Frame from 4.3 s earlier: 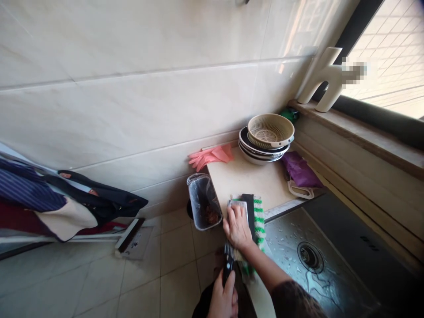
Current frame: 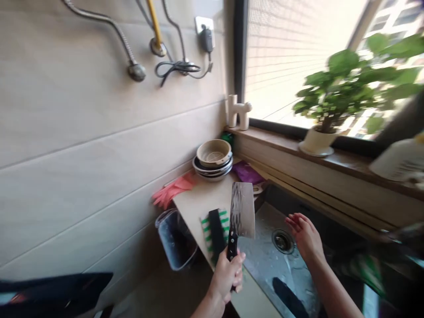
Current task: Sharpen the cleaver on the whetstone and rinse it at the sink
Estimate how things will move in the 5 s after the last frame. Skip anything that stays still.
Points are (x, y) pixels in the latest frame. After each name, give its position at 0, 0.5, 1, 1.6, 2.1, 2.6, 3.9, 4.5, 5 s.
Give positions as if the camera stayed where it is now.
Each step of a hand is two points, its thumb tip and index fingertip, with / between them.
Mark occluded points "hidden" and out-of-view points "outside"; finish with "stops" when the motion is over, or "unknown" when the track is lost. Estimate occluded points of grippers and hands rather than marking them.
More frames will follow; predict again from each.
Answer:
steel cleaver with black handle: (242, 215) (343, 237) (357, 257) (363, 274) (361, 277) (354, 274) (342, 286) (339, 292) (332, 290)
left hand: (243, 252)/(237, 257) (350, 272)/(326, 267) (330, 294)/(326, 276) (329, 248)/(326, 271) (355, 272)/(333, 286) (330, 269)/(328, 290) (309, 246)/(314, 268) (306, 246)/(305, 259) (303, 241)/(302, 252)
right hand: (297, 215)/(295, 214) outside (349, 263)/(342, 264) (381, 302)/(371, 313) (384, 310)/outside (380, 309)/outside outside outside outside

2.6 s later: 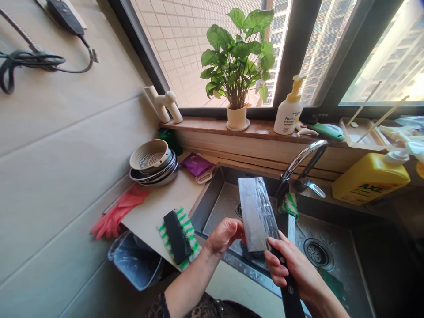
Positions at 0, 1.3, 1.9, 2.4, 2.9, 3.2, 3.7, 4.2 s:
steel cleaver with black handle: (258, 218) (251, 231) (247, 238) (245, 238) (251, 223) (250, 223) (250, 220) (250, 217)
left hand: (235, 225)/(246, 238) (220, 215)/(236, 227) (219, 216)/(231, 223) (217, 212)/(228, 219) (239, 222)/(236, 242) (240, 224)/(235, 246) (242, 240)/(243, 264) (240, 232)/(239, 248)
right hand: (266, 236)/(273, 245) (262, 248)/(264, 248) (260, 255)/(256, 253) (259, 255)/(256, 252) (259, 241)/(267, 247) (259, 242)/(267, 248) (258, 237)/(266, 245) (257, 232)/(265, 240)

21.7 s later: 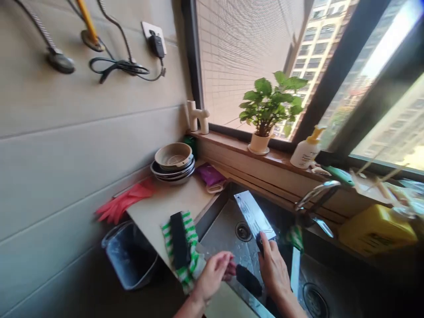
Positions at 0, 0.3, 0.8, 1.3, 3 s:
steel cleaver with black handle: (256, 218) (180, 238) (169, 249) (172, 252) (176, 251)
chrome faucet lever: (323, 227) (320, 227) (316, 226) (312, 225) hidden
right hand: (266, 252)/(259, 233) (196, 278)/(191, 258) (160, 243)/(157, 230) (301, 219)/(308, 221) (276, 226)/(278, 230)

